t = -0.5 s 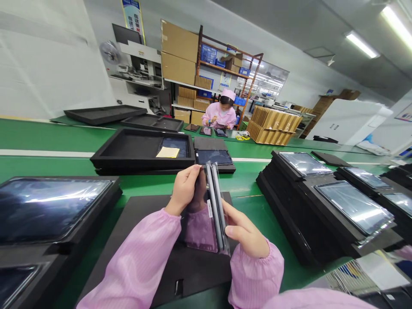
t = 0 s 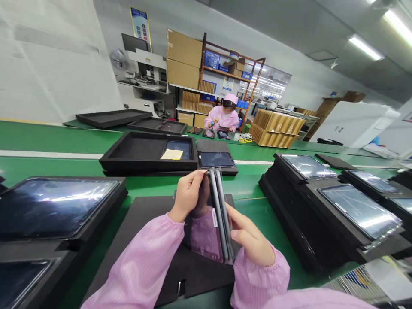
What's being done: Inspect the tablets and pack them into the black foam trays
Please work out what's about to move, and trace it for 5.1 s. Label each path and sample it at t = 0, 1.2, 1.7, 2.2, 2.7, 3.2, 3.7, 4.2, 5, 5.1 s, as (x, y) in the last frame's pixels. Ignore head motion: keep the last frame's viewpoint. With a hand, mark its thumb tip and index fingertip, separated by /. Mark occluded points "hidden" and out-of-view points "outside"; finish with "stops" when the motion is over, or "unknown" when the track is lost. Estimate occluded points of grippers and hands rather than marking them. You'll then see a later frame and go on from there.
grey tablet with protective film: (223, 215) (200, 213) (183, 210) (187, 209) (187, 210) (189, 221) (200, 233) (206, 238) (216, 237) (216, 237)
grey tablet with protective film: (207, 217) (189, 219) (173, 215) (175, 213) (175, 214) (176, 226) (186, 238) (194, 240) (201, 241) (202, 241)
left hand: (204, 170)/(210, 178) (158, 155)/(171, 170) (162, 143)/(171, 164) (166, 143)/(167, 167) (166, 142)/(168, 167) (169, 149)/(182, 167) (206, 189)/(209, 174) (206, 220)/(215, 186) (225, 213)/(226, 198) (225, 213)/(227, 198)
right hand: (228, 236)/(212, 197) (198, 273)/(190, 227) (188, 273)/(174, 245) (192, 275)/(176, 240) (187, 282)/(177, 230) (191, 250)/(185, 210) (203, 216)/(203, 191) (207, 217)/(210, 191) (226, 210)/(227, 209) (227, 210)/(228, 210)

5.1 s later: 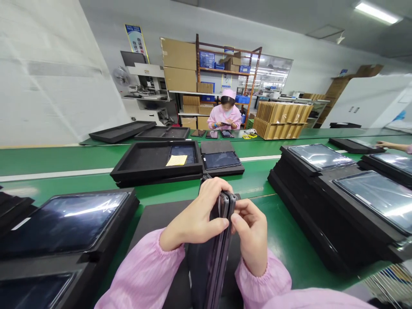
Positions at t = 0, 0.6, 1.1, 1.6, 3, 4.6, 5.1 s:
grey tablet with protective film: (220, 245) (223, 242) (205, 219) (204, 236) (180, 249) (175, 241) (170, 244)
grey tablet with protective film: (205, 251) (208, 243) (191, 222) (190, 239) hidden hidden hidden
left hand: (227, 219)/(228, 202) (194, 183)/(200, 174) (176, 165)/(190, 181) (181, 176)/(195, 194) (120, 287)/(163, 258) (163, 289)/(171, 266) (164, 281)/(173, 265)
right hand: (229, 214)/(231, 214) (214, 230)/(227, 216) (200, 264)/(204, 215) (207, 270)/(207, 230) (201, 244)/(201, 233) unknown

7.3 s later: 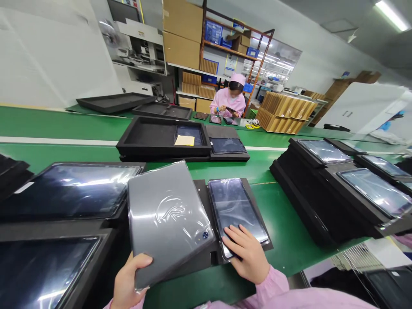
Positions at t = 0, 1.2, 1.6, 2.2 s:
grey tablet with protective film: hidden (182, 218) (176, 218) (184, 228)

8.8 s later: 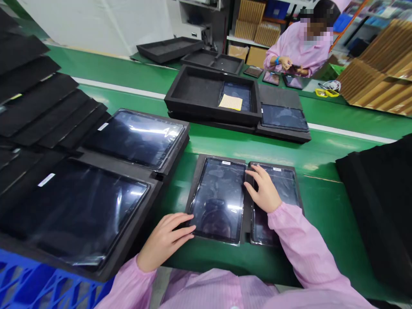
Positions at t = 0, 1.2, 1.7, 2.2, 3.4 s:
left hand: (190, 231)/(195, 230) (188, 224)/(183, 203) (187, 223)/(181, 201) (217, 223)/(231, 215) (253, 227)/(254, 218)
right hand: (244, 182)/(241, 173) (203, 228)/(188, 230) (213, 261)/(197, 262) (253, 246)/(240, 246) (295, 228)/(292, 211)

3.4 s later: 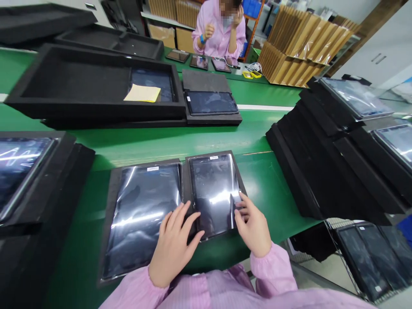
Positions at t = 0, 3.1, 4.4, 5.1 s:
grey tablet with protective film: (145, 216) (185, 209) (172, 190) (206, 180)
grey tablet with protective film: (214, 193) (180, 182) (193, 188) (228, 174)
left hand: (196, 228)/(198, 217) (139, 243)/(145, 219) (140, 104)/(175, 135) (190, 118)/(207, 122)
right hand: (235, 210)/(232, 195) (195, 209)/(200, 204) (197, 199)/(179, 178) (237, 182)/(221, 165)

